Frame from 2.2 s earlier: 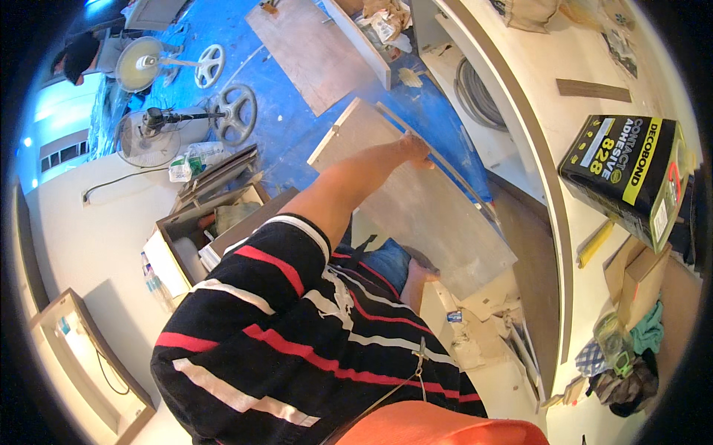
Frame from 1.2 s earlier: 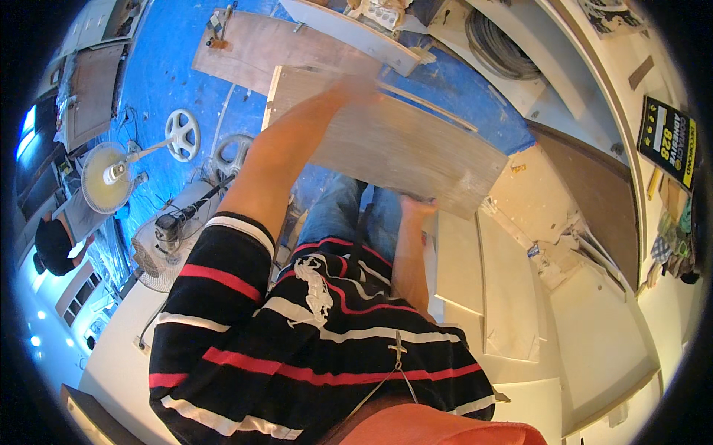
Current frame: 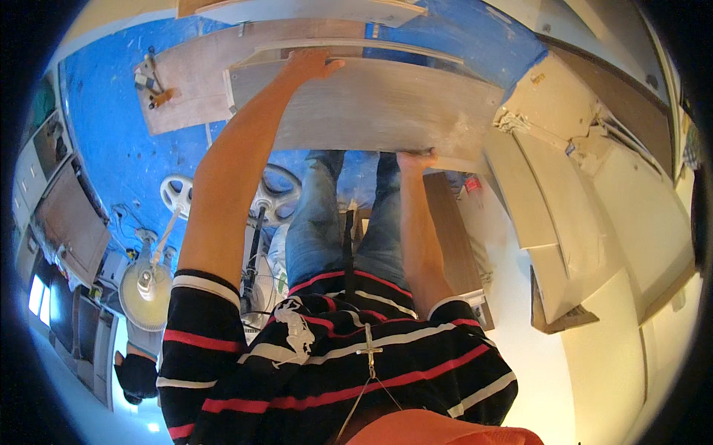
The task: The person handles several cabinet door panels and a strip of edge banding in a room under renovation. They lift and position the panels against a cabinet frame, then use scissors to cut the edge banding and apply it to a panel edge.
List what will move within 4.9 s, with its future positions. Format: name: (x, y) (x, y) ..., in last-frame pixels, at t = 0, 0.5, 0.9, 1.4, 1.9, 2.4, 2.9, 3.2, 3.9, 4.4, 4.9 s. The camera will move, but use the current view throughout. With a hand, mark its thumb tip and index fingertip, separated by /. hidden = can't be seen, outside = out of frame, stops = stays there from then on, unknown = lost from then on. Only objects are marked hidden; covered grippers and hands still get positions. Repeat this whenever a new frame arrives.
plywood drawer box: (368, 102) (388, 99) (387, 90) (385, 83) (388, 90) (391, 89) (389, 98) (414, 122) (463, 111) (459, 99) (463, 83)
left hand: (345, 63)/(323, 53) (380, 62)/(360, 46) (380, 50)/(358, 38) (337, 36)/(334, 28) (264, 78)/(259, 71) (378, 43)/(366, 32) (390, 60)/(361, 55) (455, 90)/(425, 82) (521, 87)/(498, 74) (515, 71)/(494, 59) (496, 64)/(489, 53)
right hand: (436, 147)/(426, 131) (460, 145)/(449, 130) (456, 132)/(445, 119) (469, 120)/(477, 118) (456, 110)/(465, 106) (451, 127)/(436, 120) (465, 140)/(448, 126) (499, 168)/(484, 153) (540, 163)/(528, 150) (535, 142)/(522, 130) (535, 146)/(533, 148)

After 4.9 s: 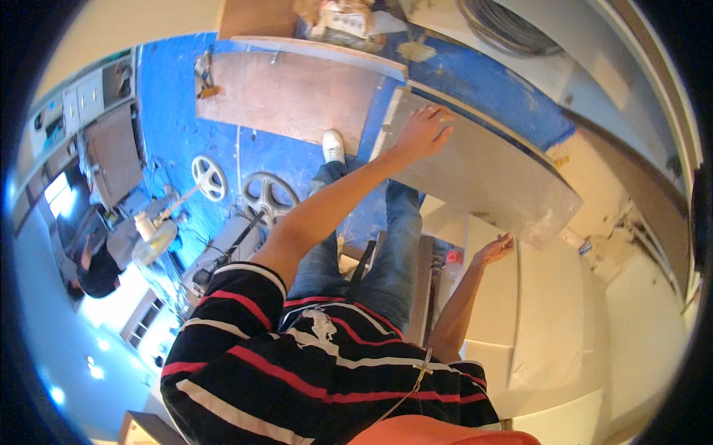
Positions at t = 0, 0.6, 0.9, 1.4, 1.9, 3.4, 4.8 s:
white cabinet door marked "7 c Door": (317, 53) (318, 52) (319, 48) (337, 48) (312, 63) (495, 172) (475, 170)
left hand: (449, 130)/(447, 117) (307, 165)/(307, 163) (300, 165)/(301, 164) (293, 160)/(295, 159) (297, 158)/(299, 159) (480, 109)/(461, 100) (506, 139)/(493, 113)
right hand: (509, 234)/(511, 235) (328, 46)/(340, 27) (303, 55)/(307, 34) (318, 51)/(322, 38) (289, 70)/(290, 58) (484, 260)/(486, 251) (481, 219)/(475, 205)

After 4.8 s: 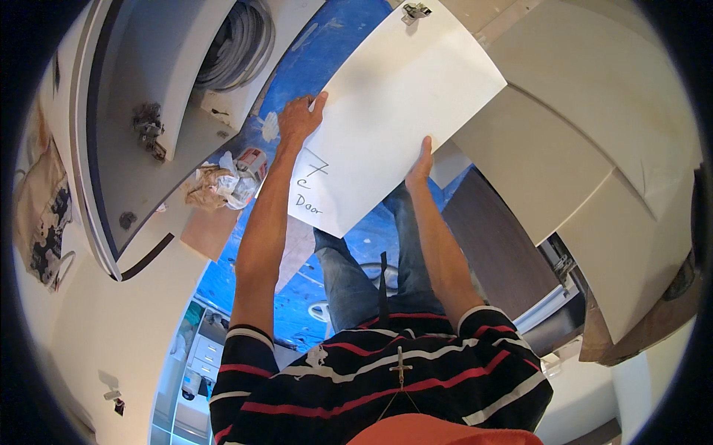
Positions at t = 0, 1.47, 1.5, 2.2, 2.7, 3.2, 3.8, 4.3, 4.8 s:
white cabinet door marked "7 c Door": (384, 117) (356, 100) (360, 103) (360, 94) (343, 104) stops
long brown edge banding strip: (80, 145) (80, 145) (80, 145) (80, 145) (80, 145) (93, 95) (214, 159) (264, 267) (323, 293)
left hand: (324, 97)/(306, 99) (292, 73)/(281, 76) (292, 73)/(281, 77) (309, 81)/(292, 72) (313, 165)/(306, 146) (109, 170)/(88, 159) (118, 294)/(117, 284) (225, 328)/(220, 317) (307, 309)/(313, 291)
right hand: (428, 138)/(418, 134) (396, 127)/(393, 125) (396, 128)/(393, 126) (412, 119)/(398, 115) (440, 191)/(442, 186) (411, 241)/(418, 231) outside outside (313, 271)/(295, 229)

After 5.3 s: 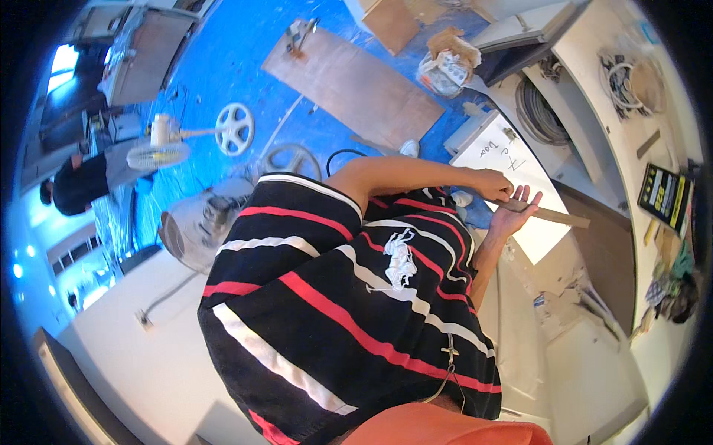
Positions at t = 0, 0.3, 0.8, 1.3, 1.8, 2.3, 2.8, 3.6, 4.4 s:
long brown edge banding strip: (513, 205) (509, 196) (493, 171) (219, 80) (260, 82) (297, 101) (304, 121) (339, 128) (298, 109)
black-handled scissors: hidden hidden hidden hidden (308, 25) (308, 25) (308, 25) (321, 26) (287, 26)
left hand: (504, 203)/(501, 197) (497, 191)/(494, 189) (458, 158)/(452, 154) (207, 78)/(213, 74) (269, 105)/(274, 106) (296, 107)/(300, 111) (297, 116)/(302, 119) (329, 115)/(331, 116) (296, 105)/(303, 107)
right hand: (537, 208)/(537, 192) (561, 233)/(558, 224) (555, 216)/(558, 211) (466, 111)/(466, 108) (438, 64)/(438, 65) (375, 30)/(376, 33) (329, 20)/(335, 22) (331, 27)/(330, 25) (313, 32)/(311, 34)

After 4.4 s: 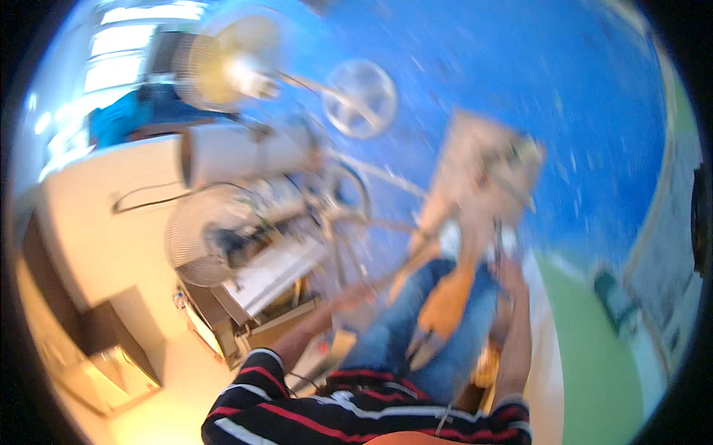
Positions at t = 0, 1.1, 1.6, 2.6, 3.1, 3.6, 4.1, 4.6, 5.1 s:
long brown edge banding strip: (373, 284) (378, 412) (355, 438) (332, 410) (343, 406) (360, 395) (359, 394) (362, 384) (366, 380)
black-handled scissors: (498, 243) (346, 420) (325, 442) (326, 422) (334, 419) (348, 406) stops
left hand: (370, 296)/(375, 295) (357, 418)/(365, 414) (327, 419)/(328, 413) (327, 414)/(326, 410) (344, 405)/(346, 400) (364, 395)/(366, 391) (363, 393)/(365, 388) (368, 379)/(371, 372) (379, 369)/(381, 365)
right hand: (492, 267)/(493, 254) (357, 397)/(365, 391) (344, 430)/(351, 429) (331, 414)/(330, 412) (336, 414)/(337, 413) (348, 401)/(346, 403) stops

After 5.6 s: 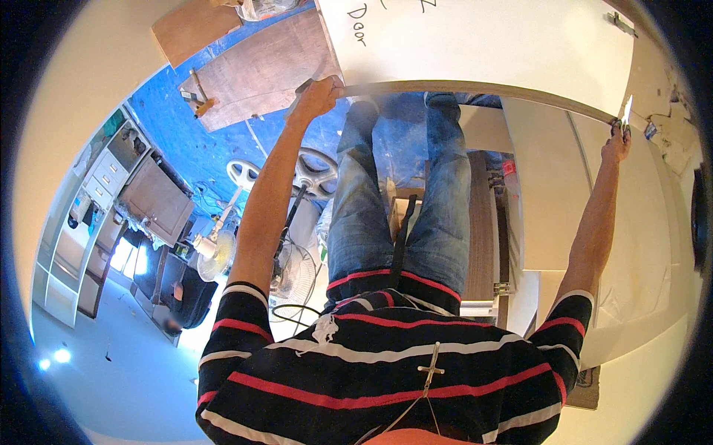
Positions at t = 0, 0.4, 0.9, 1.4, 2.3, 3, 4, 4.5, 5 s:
long brown edge banding strip: (462, 86) (464, 86) (452, 92) (424, 106) (430, 115) (425, 119) (412, 112) (425, 114) (425, 118)
black-handled scissors: (624, 120) (624, 123) (467, 167) (379, 168) (375, 169) (382, 169) stops
left hand: (340, 90)/(339, 89) (340, 92)/(340, 90) (353, 119)/(352, 115) (347, 134)/(350, 123) (353, 144)/(363, 131) (345, 155)/(372, 141) (349, 157)/(376, 130) (349, 147)/(386, 135) (346, 156)/(384, 139)
right hand: (616, 123)/(624, 126) (618, 124)/(624, 125) (463, 168)/(460, 173) (370, 193)/(380, 190) (371, 185)/(379, 189) (383, 185)/(386, 193) (381, 178)/(388, 193) (383, 180)/(388, 196) (383, 185)/(386, 195)

